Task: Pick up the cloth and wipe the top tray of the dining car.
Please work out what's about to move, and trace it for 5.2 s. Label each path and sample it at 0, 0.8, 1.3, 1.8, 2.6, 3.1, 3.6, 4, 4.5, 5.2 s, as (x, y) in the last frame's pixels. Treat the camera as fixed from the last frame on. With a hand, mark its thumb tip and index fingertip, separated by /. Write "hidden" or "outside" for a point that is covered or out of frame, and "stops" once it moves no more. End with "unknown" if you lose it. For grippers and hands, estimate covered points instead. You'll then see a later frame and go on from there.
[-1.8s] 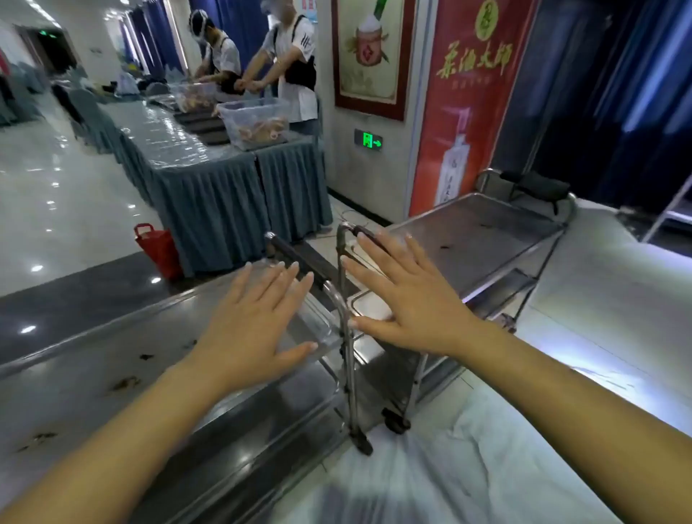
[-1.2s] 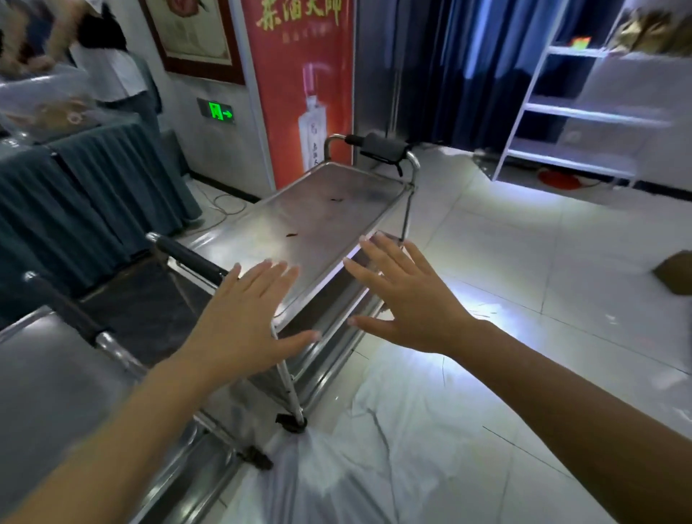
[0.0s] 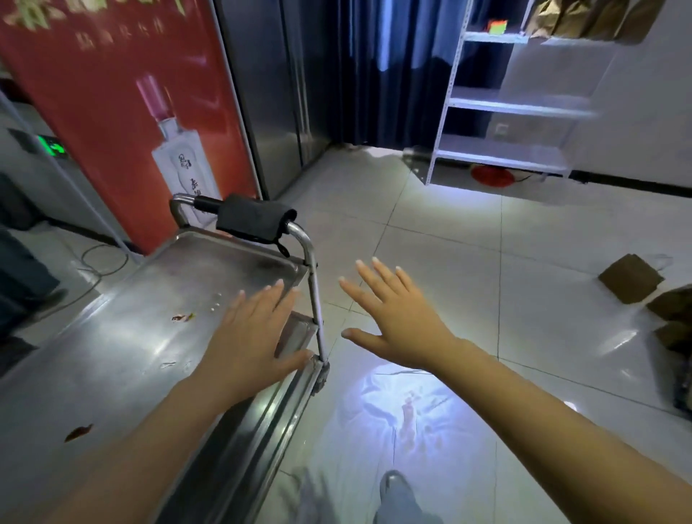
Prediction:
dark grey cloth: (254, 220) (254, 220) (252, 216) (250, 220) (240, 229) (211, 252) (202, 301) (194, 311) (206, 320) (251, 289)
left hand: (313, 348)/(293, 283) (276, 259)/(250, 228) (242, 222)/(222, 199) (236, 225)/(227, 199) (220, 213)/(222, 232) (192, 221)/(187, 215) (151, 286)/(131, 294) (198, 293)/(160, 290) (199, 307)/(185, 302) (216, 348)/(196, 373)
right hand: (343, 327)/(342, 275) (309, 230)/(301, 204) (268, 221)/(268, 201) (260, 219)/(255, 204) (252, 198)/(243, 202) (241, 244)/(199, 217) (200, 279)/(184, 264) (177, 297)/(151, 287) (184, 290)/(153, 276) (243, 269)/(233, 261)

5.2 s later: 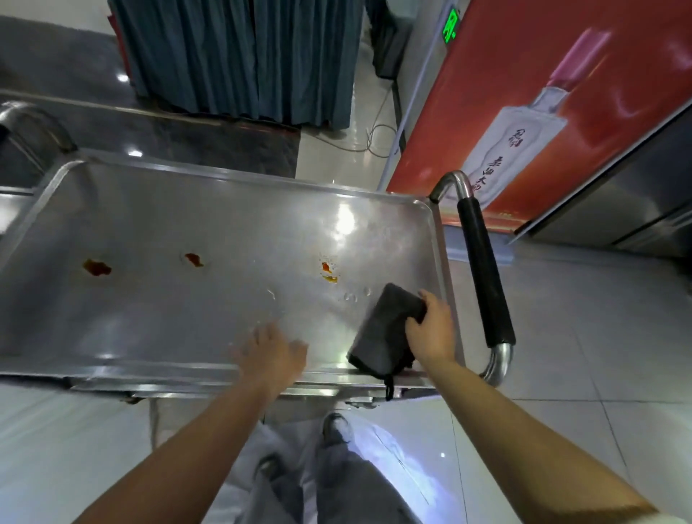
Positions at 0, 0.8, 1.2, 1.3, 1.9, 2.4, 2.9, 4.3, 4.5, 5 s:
dark grey cloth: (388, 333) (386, 240) (391, 236) (400, 256) (401, 299) (354, 303) (337, 321) (296, 288) (297, 263) (244, 274)
left hand: (302, 339)/(273, 328) (324, 353)/(238, 325) (326, 352)/(240, 319) (326, 352)/(239, 321) (298, 352)/(228, 312) (271, 347)/(224, 311) (266, 342)/(244, 307) (234, 328)/(225, 307) (182, 332)/(175, 308) (166, 335)/(161, 302)
right hand: (406, 315)/(411, 295) (374, 262)/(368, 230) (378, 253)/(370, 232) (379, 271)/(377, 253) (385, 317)/(396, 280) (333, 312)/(343, 281) (323, 340)/(326, 308) (292, 312)/(283, 281) (278, 279)/(287, 249) (241, 301)/(231, 273)

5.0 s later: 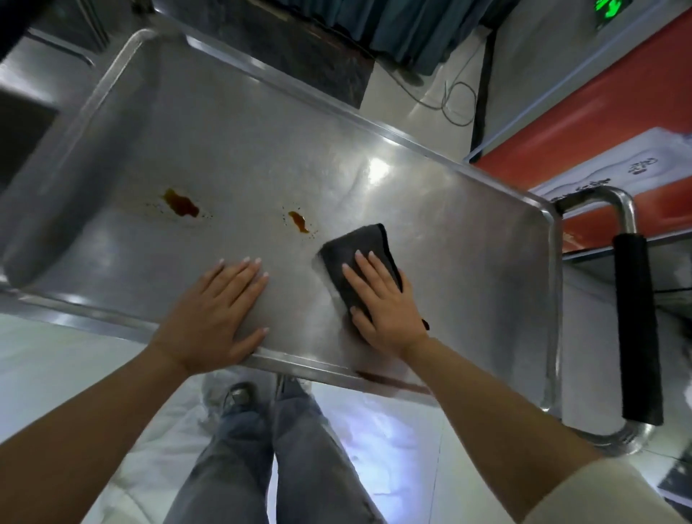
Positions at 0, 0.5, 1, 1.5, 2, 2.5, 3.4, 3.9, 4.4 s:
dark grey cloth: (363, 272) (370, 237) (356, 139) (337, 236) (321, 236) (286, 255) (262, 278) (280, 164) (256, 201)
left hand: (265, 328)/(257, 277) (265, 321)/(256, 270) (267, 320)/(258, 270) (265, 321)/(257, 272) (146, 284)/(143, 251) (114, 250)/(83, 203) (117, 252)/(90, 206) (120, 256)/(91, 210) (118, 249)/(89, 207)
right hand: (353, 305)/(346, 265) (349, 257)/(352, 219) (342, 158)/(336, 121) (314, 255)/(319, 215) (293, 246)/(308, 207) (260, 267)/(278, 223) (234, 294)/(246, 244) (255, 182)/(262, 136) (229, 224)/(234, 174)

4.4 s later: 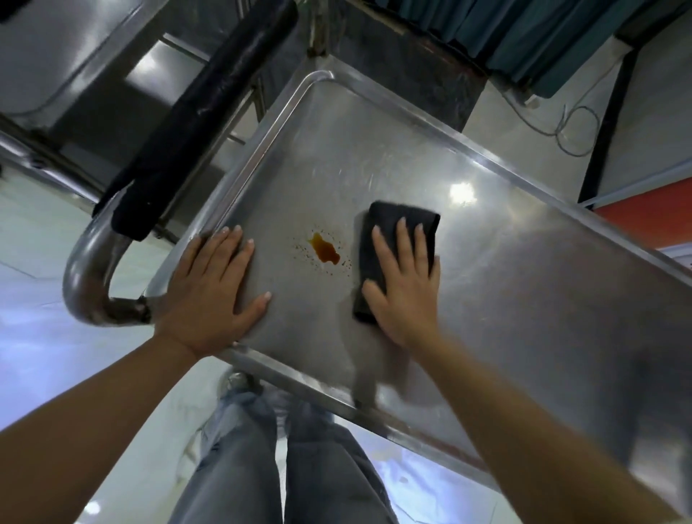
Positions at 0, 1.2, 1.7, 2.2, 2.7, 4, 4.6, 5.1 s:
dark grey cloth: (397, 259) (309, 219) (328, 206) (389, 157) (364, 271) (322, 295) (401, 350) (368, 354)
left hand: (267, 290)/(245, 243) (258, 278)/(240, 238) (260, 272)/(244, 235) (261, 273)/(243, 236) (267, 281)/(265, 246) (240, 290)/(236, 245) (239, 309)/(235, 257) (288, 345)/(276, 293)
right hand: (367, 278)/(379, 228) (294, 250)/(281, 209) (305, 234)/(298, 188) (370, 177)/(366, 135) (332, 296)/(341, 244) (287, 315)/(309, 260) (375, 367)/(404, 315) (339, 389)/(353, 332)

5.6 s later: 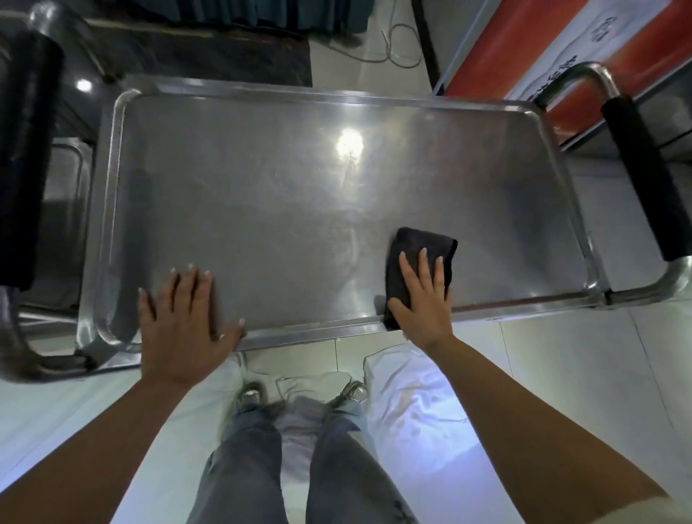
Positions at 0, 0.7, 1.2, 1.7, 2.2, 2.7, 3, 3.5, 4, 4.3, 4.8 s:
dark grey cloth: (421, 276) (175, 290) (296, 274) (322, 278) (151, 275) (194, 278) (208, 278) (377, 286) (512, 258) (408, 212) (472, 250)
left hand: (241, 316)/(203, 280) (178, 337)/(126, 304) (184, 336)/(135, 299) (185, 352)/(144, 319) (185, 368)/(142, 331) (183, 367)/(139, 329) (181, 367)/(143, 325) (312, 294)/(287, 255) (347, 293)/(319, 253) (343, 289)/(315, 253) (341, 287)/(314, 252)
right hand: (393, 299)/(403, 253) (178, 334)/(148, 301) (265, 299)/(276, 254) (306, 309)/(302, 256) (156, 305)/(132, 274) (186, 310)/(172, 271) (215, 308)/(193, 275) (348, 306)/(362, 267) (484, 264)/(506, 239) (379, 236)/(390, 199) (455, 271)/(454, 236)

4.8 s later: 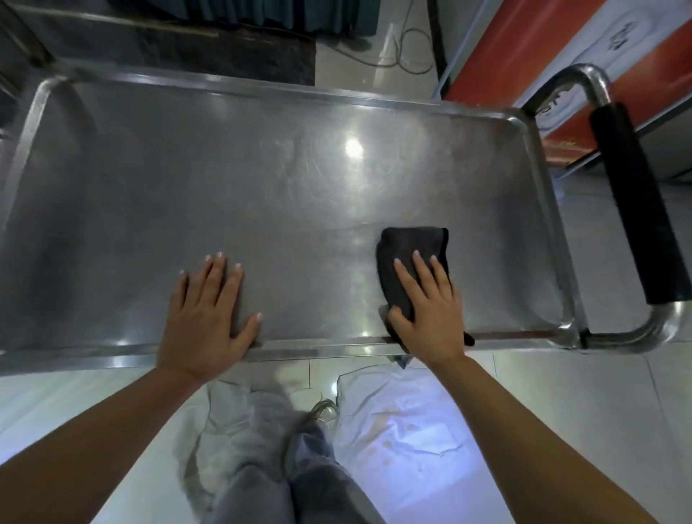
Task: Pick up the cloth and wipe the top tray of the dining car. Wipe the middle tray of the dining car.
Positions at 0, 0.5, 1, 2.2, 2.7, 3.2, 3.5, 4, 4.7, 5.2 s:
dark grey cloth: (415, 279) (386, 385) (375, 426) (329, 316) (415, 311) (434, 315) (387, 316) (331, 321) (221, 335) (224, 340)
left hand: (256, 312)/(235, 269) (247, 351)/(235, 317) (237, 419)/(234, 383) (289, 329)/(284, 301) (297, 336)/(288, 299) (297, 338)/(287, 302) (294, 337)/(278, 308) (203, 350)/(171, 323) (189, 349)/(143, 319) (184, 355)/(142, 327)
right hand: (393, 303)/(399, 261) (378, 411)/(376, 379) (380, 429)/(379, 400) (315, 326)/(314, 304) (395, 310)/(405, 290) (424, 319)/(429, 299) (365, 321)/(372, 298) (322, 331)/(319, 310) (227, 344)/(208, 333) (236, 347)/(215, 338)

